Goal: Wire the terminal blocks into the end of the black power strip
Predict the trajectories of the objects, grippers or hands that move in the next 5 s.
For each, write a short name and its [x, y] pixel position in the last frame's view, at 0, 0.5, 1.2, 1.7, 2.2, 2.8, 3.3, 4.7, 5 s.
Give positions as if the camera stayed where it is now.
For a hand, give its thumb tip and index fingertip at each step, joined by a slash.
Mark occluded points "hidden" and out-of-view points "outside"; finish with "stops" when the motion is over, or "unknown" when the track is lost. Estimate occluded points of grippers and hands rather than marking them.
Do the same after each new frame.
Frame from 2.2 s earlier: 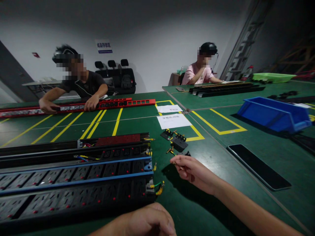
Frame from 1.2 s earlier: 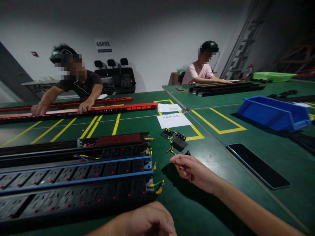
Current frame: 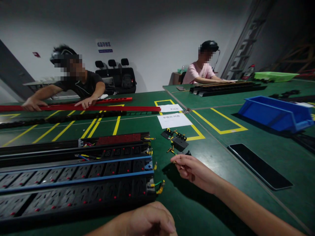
small brass screw: [172, 162] [171, 162] [170, 164] [166, 174] [170, 179] [173, 179] hidden hidden hidden
left hand: [170, 235]/[156, 233] [170, 235]/[155, 234] outside/[157, 234] outside [169, 185]/[166, 183] [171, 184]/[170, 183] [147, 180]/[150, 181] [144, 185]/[145, 190] [145, 185]/[146, 189]
right hand: [175, 161]/[173, 162] [175, 161]/[172, 162] [170, 167]/[170, 164] [170, 177]/[168, 177] [174, 183]/[176, 187] [175, 182]/[177, 187] [172, 178]/[168, 176] [166, 184]/[163, 185] [166, 184]/[163, 186]

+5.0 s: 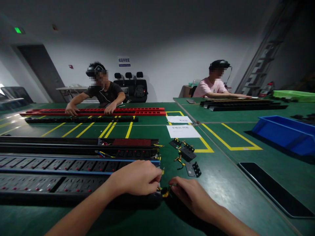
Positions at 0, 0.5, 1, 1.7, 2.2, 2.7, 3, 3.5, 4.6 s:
left hand: [154, 183]/[155, 188] [155, 182]/[155, 187] [154, 181]/[154, 186] [154, 181]/[153, 185] [154, 181]/[154, 185] [153, 182]/[154, 186] [154, 181]/[154, 186] [160, 183]/[161, 187] [166, 185]/[165, 187]
right hand: [173, 188]/[170, 190] [175, 187]/[171, 189] [174, 188]/[171, 191] [174, 188]/[171, 191] [174, 188]/[171, 191] [175, 187]/[171, 192] [175, 188]/[172, 192] [178, 190]/[172, 191] [179, 193]/[169, 189]

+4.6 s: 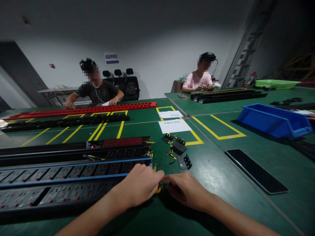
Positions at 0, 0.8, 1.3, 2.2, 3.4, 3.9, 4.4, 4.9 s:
black end plate with terminal block: [185, 162] [185, 162] [185, 162] [185, 162] [185, 162] [183, 161] [179, 166] [177, 174]
left hand: [157, 182]/[157, 184] [162, 188]/[163, 187] stops

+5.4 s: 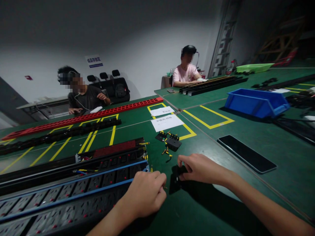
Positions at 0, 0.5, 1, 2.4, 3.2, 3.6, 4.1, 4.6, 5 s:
black end plate with terminal block: [176, 178] [174, 186] [168, 185] [165, 182] [164, 184] [164, 183] [166, 184] [166, 184] [164, 183]
left hand: [160, 189]/[161, 190] [159, 187]/[162, 188] [159, 187]/[161, 187] [159, 187]/[160, 189] [163, 196]/[159, 187] [159, 194]/[161, 190] [161, 195]/[163, 191] [162, 191]/[163, 185] [162, 191]/[158, 190]
right hand: [182, 177]/[180, 170] [180, 188]/[176, 180] [170, 189]/[168, 183] [169, 184]/[168, 183] [168, 184]/[168, 183] [167, 183]/[166, 182] stops

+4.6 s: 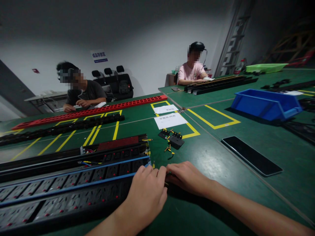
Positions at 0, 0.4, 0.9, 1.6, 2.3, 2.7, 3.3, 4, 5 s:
left hand: [163, 186]/[165, 180] [163, 186]/[159, 185] stops

